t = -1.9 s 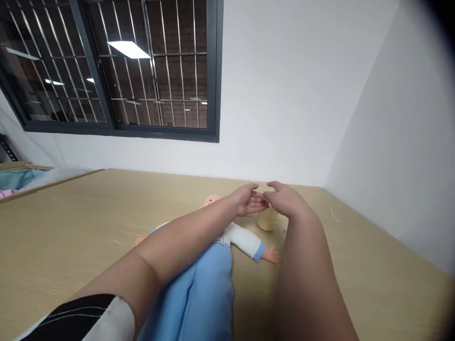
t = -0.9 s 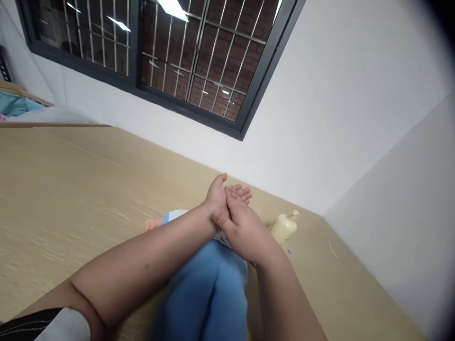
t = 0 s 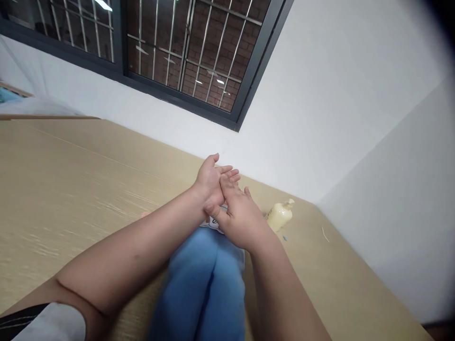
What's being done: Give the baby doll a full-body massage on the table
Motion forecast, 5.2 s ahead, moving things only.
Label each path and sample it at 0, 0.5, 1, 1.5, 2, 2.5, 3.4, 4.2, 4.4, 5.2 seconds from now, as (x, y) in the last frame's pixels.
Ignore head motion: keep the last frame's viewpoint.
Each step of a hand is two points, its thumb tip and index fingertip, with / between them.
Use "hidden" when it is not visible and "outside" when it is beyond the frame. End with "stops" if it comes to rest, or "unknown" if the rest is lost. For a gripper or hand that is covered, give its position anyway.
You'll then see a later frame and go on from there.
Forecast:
left hand: (218, 155)/(234, 165) (220, 157)/(237, 165) (214, 153)/(230, 161) (213, 151)/(229, 160) (218, 156)/(236, 165) (213, 149)/(230, 157) (216, 216)/(220, 207) (219, 219)/(220, 205) (218, 219)/(219, 204) (225, 261)/(236, 227)
right hand: (205, 205)/(220, 174) (202, 217)/(221, 171) (198, 244)/(218, 174) (204, 225)/(213, 183) (203, 220)/(219, 173) (196, 236)/(212, 173) (198, 283)/(204, 225) (234, 225)/(234, 207) (236, 233)/(236, 208) (222, 241)/(226, 212)

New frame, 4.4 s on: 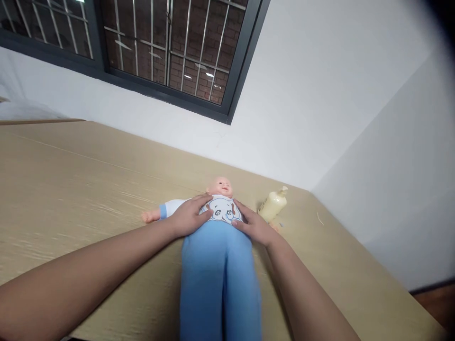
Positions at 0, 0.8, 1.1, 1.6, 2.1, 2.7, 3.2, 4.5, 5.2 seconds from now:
left hand: (213, 210)/(214, 197) (222, 249)/(231, 216) (213, 220)/(216, 200) (212, 219)/(211, 196) unknown
right hand: (232, 222)/(231, 199) (219, 231)/(221, 203) (221, 227)/(223, 201) (226, 223)/(227, 201) (200, 239)/(207, 205) (230, 229)/(227, 201) (228, 231)/(225, 201) (204, 228)/(207, 203) (230, 230)/(225, 204)

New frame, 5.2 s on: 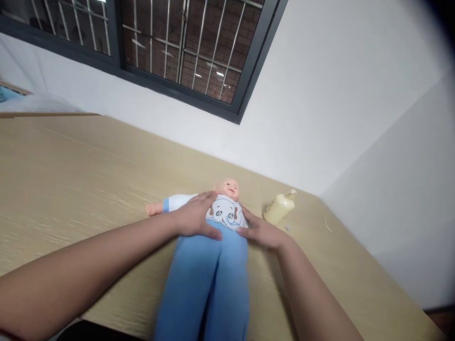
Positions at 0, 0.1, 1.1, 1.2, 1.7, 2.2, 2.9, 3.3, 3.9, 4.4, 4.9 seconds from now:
baby doll in white top and blue pants: (218, 243) (218, 243) (218, 243) (218, 243) (218, 243) (218, 243) (218, 243) (221, 238) (223, 238) (225, 235) (217, 237)
left hand: (220, 239)/(216, 194) (221, 240)/(220, 194) (214, 239)/(215, 194) (213, 240)/(213, 194) (217, 245)/(217, 198) (219, 229)/(216, 195) (205, 210)/(206, 197) (189, 214)/(195, 200) (170, 205)/(166, 198) (172, 199)/(166, 202) (169, 193)/(169, 198)
right hand: (236, 230)/(232, 203) (237, 231)/(233, 203) (236, 232)/(232, 204) (235, 231)/(235, 201) (222, 221)/(212, 207) (225, 223)/(226, 202) (239, 220)/(238, 206) (248, 229)/(251, 215) (272, 242)/(275, 231) (277, 234)/(280, 233) (277, 230)/(276, 231)

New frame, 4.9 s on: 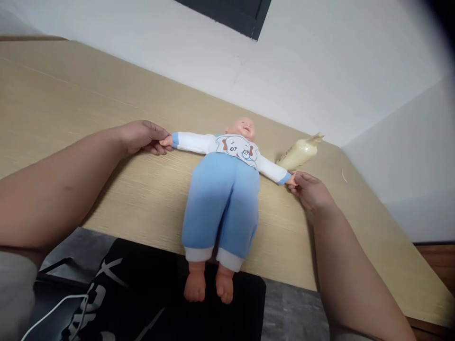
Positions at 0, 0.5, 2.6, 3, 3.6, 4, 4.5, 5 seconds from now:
baby doll in white top and blue pants: (227, 177) (227, 175) (231, 173) (238, 170) stops

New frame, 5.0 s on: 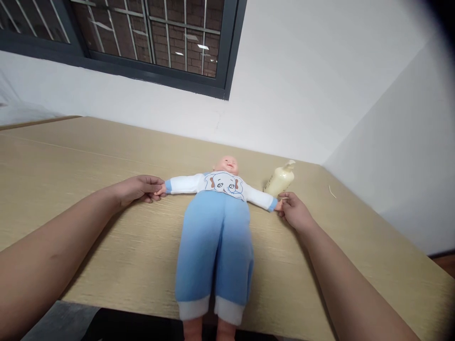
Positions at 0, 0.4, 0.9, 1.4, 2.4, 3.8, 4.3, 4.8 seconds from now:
left hand: (167, 190)/(165, 193) (168, 191)/(164, 193) (170, 190)/(163, 194) (169, 188)/(163, 193) (169, 190)/(164, 193) (168, 196)/(165, 186) (173, 180)/(171, 178) (167, 191)/(165, 190)
right hand: (281, 206)/(279, 198) (274, 207)/(275, 203) (278, 199)/(277, 206) (279, 205)/(276, 202) (279, 204)/(274, 200) (277, 203)/(279, 196) (281, 192)/(283, 191) (278, 201)/(278, 206)

